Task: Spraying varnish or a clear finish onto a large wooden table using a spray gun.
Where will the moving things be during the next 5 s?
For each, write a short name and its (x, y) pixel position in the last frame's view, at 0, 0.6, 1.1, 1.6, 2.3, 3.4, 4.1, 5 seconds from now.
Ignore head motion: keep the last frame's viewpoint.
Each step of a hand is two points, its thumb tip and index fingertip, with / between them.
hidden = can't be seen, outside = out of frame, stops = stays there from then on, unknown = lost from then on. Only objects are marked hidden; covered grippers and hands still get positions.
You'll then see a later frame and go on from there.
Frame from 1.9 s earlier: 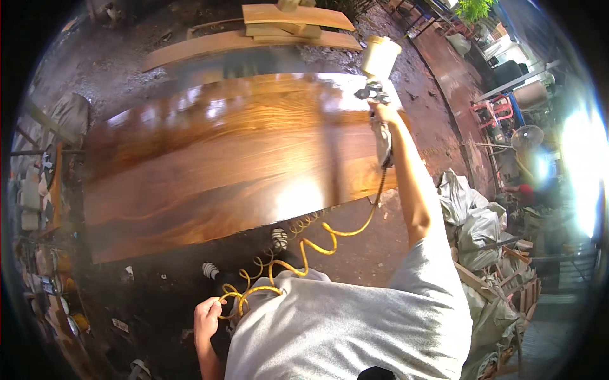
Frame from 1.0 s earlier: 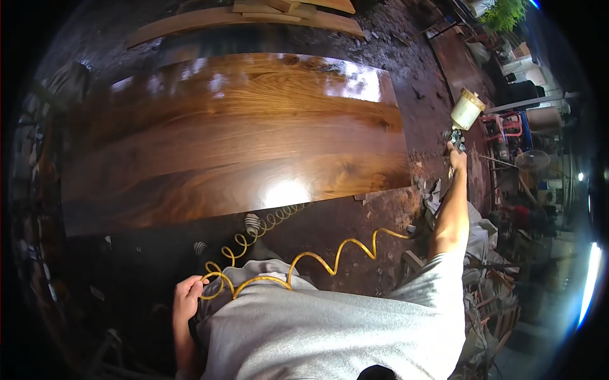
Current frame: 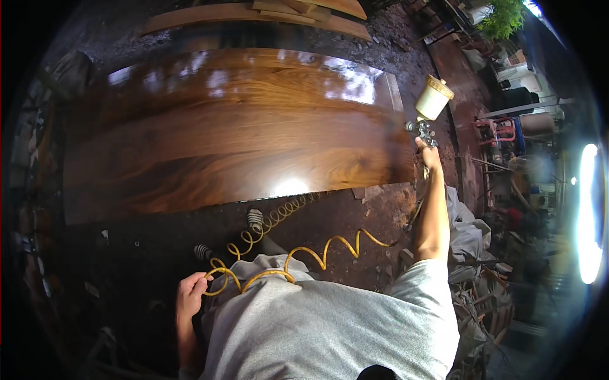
spray gun with cream paint cup: (427, 118) (416, 93) (406, 76) (393, 58) (322, 11) (105, 10) hidden (503, 136)
yellow coiled air hose: (287, 259) (285, 260) (277, 266) (263, 299) (253, 317) (183, 339) (169, 342) (399, 293)
stained beige rag: (420, 176) (416, 161) (407, 149) (399, 143) (342, 128) (137, 81) (81, 151) (483, 186)
left hand: (205, 279)/(210, 279) (198, 286)/(205, 285) (191, 294)/(197, 291) (189, 331)/(193, 324) (204, 367)/(206, 360) outside outside/(161, 377) (316, 344)/(313, 333)
right hand: (417, 137)/(417, 143) (406, 118)/(409, 129) (395, 101)/(397, 111) (383, 83)/(384, 96) (310, 48)/(313, 64) (89, 57)/(100, 61) (49, 75)/(53, 92) (491, 145)/(485, 153)

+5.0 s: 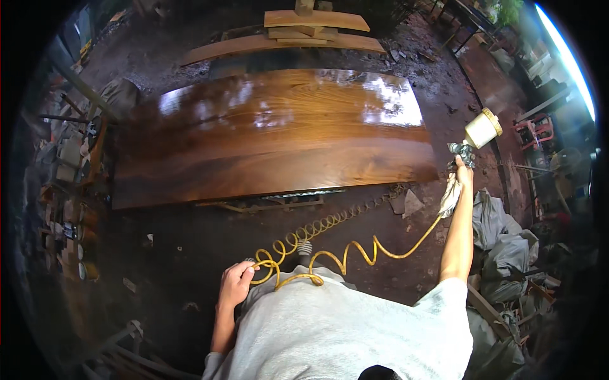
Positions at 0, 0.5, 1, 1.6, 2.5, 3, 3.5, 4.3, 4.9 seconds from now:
spray gun with cream paint cup: (471, 143) (479, 133) (470, 136) (442, 127) (368, 115) (321, 119) (288, 124) (189, 133) (137, 144)
yellow coiled air hose: (309, 261) (344, 264) (334, 270) (302, 276) (238, 288) (215, 278) (191, 273) (151, 272) (142, 272)
stained beige rag: (450, 196) (469, 187) (463, 190) (441, 193) (371, 186) (330, 193) (298, 200) (205, 205) (156, 202)
left hand: (252, 269)/(255, 266) (273, 273)/(276, 269) (263, 280)/(266, 276) (237, 285)/(240, 283) (192, 294)/(196, 292) (176, 279)/(181, 277) (159, 270)/(163, 269) (130, 271)/(133, 270) (125, 275)/(128, 273)
right hand: (456, 156)/(452, 164) (470, 148)/(473, 153) (460, 152)/(462, 156) (431, 148)/(434, 154) (357, 140)/(362, 151) (315, 146)/(322, 155) (281, 151)/(289, 160) (188, 161)/(197, 167) (138, 165)/(146, 169)

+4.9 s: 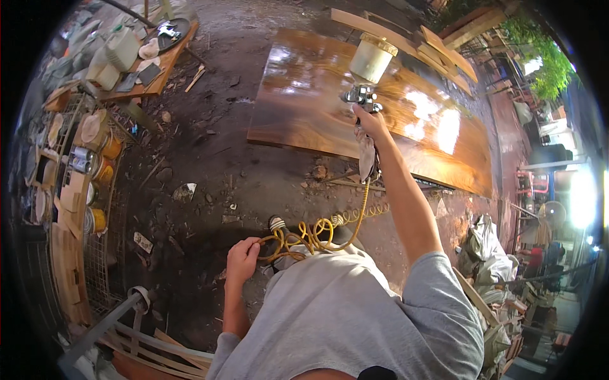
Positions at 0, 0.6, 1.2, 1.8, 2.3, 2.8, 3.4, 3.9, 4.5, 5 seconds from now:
spray gun with cream paint cup: (366, 81) (313, 59) (347, 77) (479, 248) (496, 248) (519, 208) (513, 191) (518, 193) (522, 192) (527, 201)
yellow coiled air hose: (304, 239) (292, 236) (300, 247) (401, 269) (436, 257) (460, 245) (465, 252) (468, 261) (473, 274) (469, 300)
stained beige rag: (366, 155) (321, 136) (348, 166) (444, 289) (469, 274) (501, 240) (503, 225) (507, 228) (509, 231) (512, 244)
left hand: (257, 244)/(259, 240) (246, 258)/(247, 252) (262, 251)/(263, 247) (396, 248)/(394, 245) (431, 241)/(427, 239) (445, 236)/(443, 234) (445, 257)/(442, 255) (444, 268)/(442, 265) (449, 288)/(446, 284) (445, 320)/(442, 315)
right hand: (356, 103)/(357, 112) (297, 87)/(301, 96) (346, 106)/(335, 108) (464, 258)/(459, 260) (487, 253)/(482, 255) (510, 217)/(508, 220) (508, 201)/(506, 204) (511, 204)/(509, 206) (514, 205)/(511, 207) (519, 214)/(515, 216)

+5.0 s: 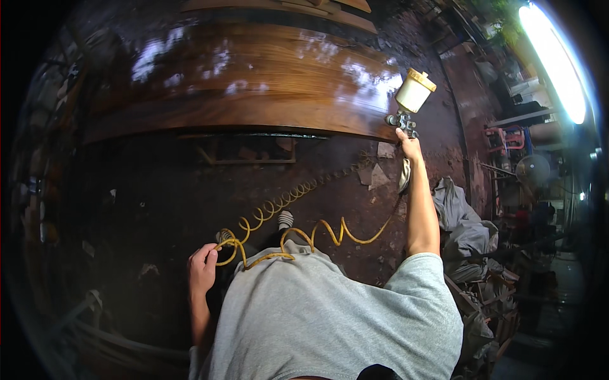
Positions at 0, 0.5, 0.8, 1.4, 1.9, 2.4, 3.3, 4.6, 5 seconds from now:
spray gun with cream paint cup: (407, 109) (405, 108) (401, 110) (408, 103) (412, 96) (412, 88) (343, 49) (88, 49) (64, 67)
yellow coiled air hose: (282, 240) (258, 263) (251, 289) (221, 316) (180, 298) (128, 308) (91, 318) (69, 316) (68, 319)
stained beige rag: (404, 174) (402, 177) (398, 185) (401, 198) (403, 208) (395, 222) (327, 255) (105, 244) (83, 228)
left hand: (214, 250)/(216, 246) (183, 270)/(185, 262) (177, 300)/(178, 292) (141, 316)/(143, 306) (99, 276)/(105, 266) (57, 273)/(63, 263) (43, 293)/(46, 284) unknown
right hand: (397, 128)/(398, 135) (392, 130)/(394, 139) (389, 132)/(390, 142) (392, 133)/(392, 143) (394, 132)/(393, 143) (390, 131)/(390, 149) (312, 116)/(316, 132) (69, 121)/(88, 133) (52, 128)/(69, 137)

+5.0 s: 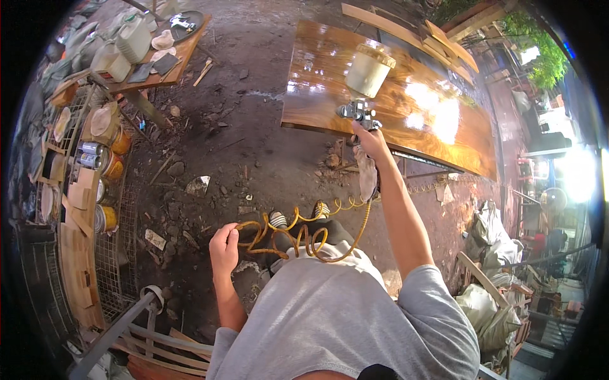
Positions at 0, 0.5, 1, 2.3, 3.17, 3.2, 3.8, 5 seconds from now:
spray gun with cream paint cup: (364, 96) (333, 88) (320, 87) (453, 281) (435, 145) (429, 138) (427, 130) (512, 180)
yellow coiled air hose: (290, 237) (280, 239) (284, 246) (375, 269) (358, 258) (357, 256) (360, 235) (452, 214)
stained beige rag: (366, 174) (340, 169) (331, 171) (430, 324) (417, 228) (413, 223) (410, 205) (493, 210)
left hand: (234, 230)/(235, 225) (227, 236)/(228, 231) (224, 237)/(224, 231) (360, 269)/(356, 262) (331, 260)/(329, 256) (328, 260)/(326, 256) (331, 227)/(328, 223) (441, 205)/(436, 204)
right hand: (352, 122)/(354, 130) (322, 117)/(325, 128) (308, 110)/(304, 118) (439, 297)/(437, 296) (422, 187)/(415, 189) (415, 179)/(409, 183) (411, 157)/(409, 162) (503, 186)/(501, 188)

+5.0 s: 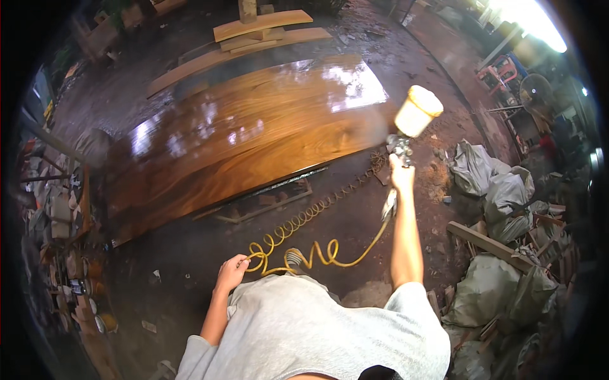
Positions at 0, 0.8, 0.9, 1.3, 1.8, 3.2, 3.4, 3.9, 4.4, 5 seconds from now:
spray gun with cream paint cup: (407, 133) (375, 193) (342, 209) (129, 274) (84, 304) (66, 215) (69, 213) (74, 208) stops
yellow coiled air hose: (290, 256) (262, 284) (251, 293) (214, 316) (246, 236) stops
stained beige rag: (389, 204) (345, 262) (317, 281) (176, 334) (117, 341) (74, 236) (75, 225) stops
left hand: (245, 262)/(246, 260) (232, 282)/(231, 270) (222, 291)/(221, 278) (196, 323)/(196, 314) (137, 338)/(140, 330) (72, 239)/(75, 237) (73, 227)/(76, 225) (75, 228)/(75, 227) (74, 229)/(75, 228) (74, 237)/(75, 235)
right hand: (391, 155)/(393, 160) (354, 220)/(352, 218) (315, 241)/(316, 238) (145, 307)/(144, 302) (97, 327)/(97, 322) (70, 227)/(70, 221) (72, 221)/(72, 214) (76, 219)/(76, 211) stops

